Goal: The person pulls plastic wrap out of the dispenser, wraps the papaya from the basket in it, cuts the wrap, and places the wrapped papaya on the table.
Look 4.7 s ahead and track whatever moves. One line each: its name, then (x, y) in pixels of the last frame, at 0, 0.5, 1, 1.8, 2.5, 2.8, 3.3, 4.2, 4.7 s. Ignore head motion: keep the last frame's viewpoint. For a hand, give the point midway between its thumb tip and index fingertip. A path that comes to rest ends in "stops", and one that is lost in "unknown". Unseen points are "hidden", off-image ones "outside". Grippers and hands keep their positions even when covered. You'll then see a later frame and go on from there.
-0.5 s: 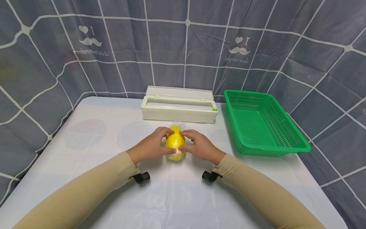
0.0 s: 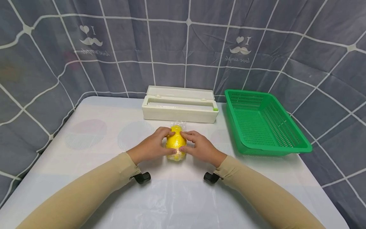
right hand: (178, 141) (179, 142) (179, 142) (180, 141) (186, 138) (187, 139) (191, 136) (192, 136) (190, 145)

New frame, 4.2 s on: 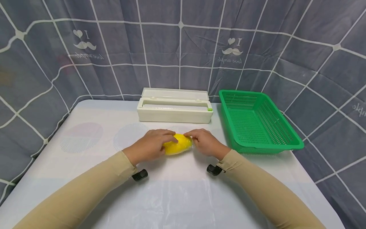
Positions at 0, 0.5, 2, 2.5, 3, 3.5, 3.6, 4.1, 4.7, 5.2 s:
left hand: (168, 145) (169, 145) (166, 154) (167, 153) (168, 148) (168, 144) (168, 143) (168, 143) (167, 141) (167, 139)
right hand: (186, 137) (185, 145) (177, 139) (177, 141) (173, 157) (171, 154) (171, 153) (172, 148) (174, 141) (175, 141)

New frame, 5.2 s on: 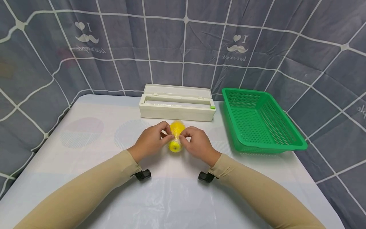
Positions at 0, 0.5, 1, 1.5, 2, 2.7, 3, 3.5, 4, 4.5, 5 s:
left hand: (169, 137) (167, 137) (171, 137) (173, 139) (174, 141) (173, 130) stops
right hand: (178, 139) (180, 138) (180, 138) (179, 139) (179, 140) (178, 135) (179, 135) (179, 128) (174, 130) stops

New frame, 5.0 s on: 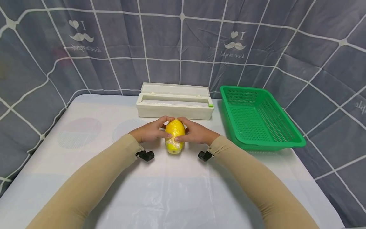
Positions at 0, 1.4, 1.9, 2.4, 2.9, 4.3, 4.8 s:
left hand: (171, 128) (171, 131) (171, 129) (169, 129) (168, 130) (166, 133) (165, 132)
right hand: (172, 129) (172, 131) (172, 132) (175, 130) (173, 133) (174, 136) (173, 138)

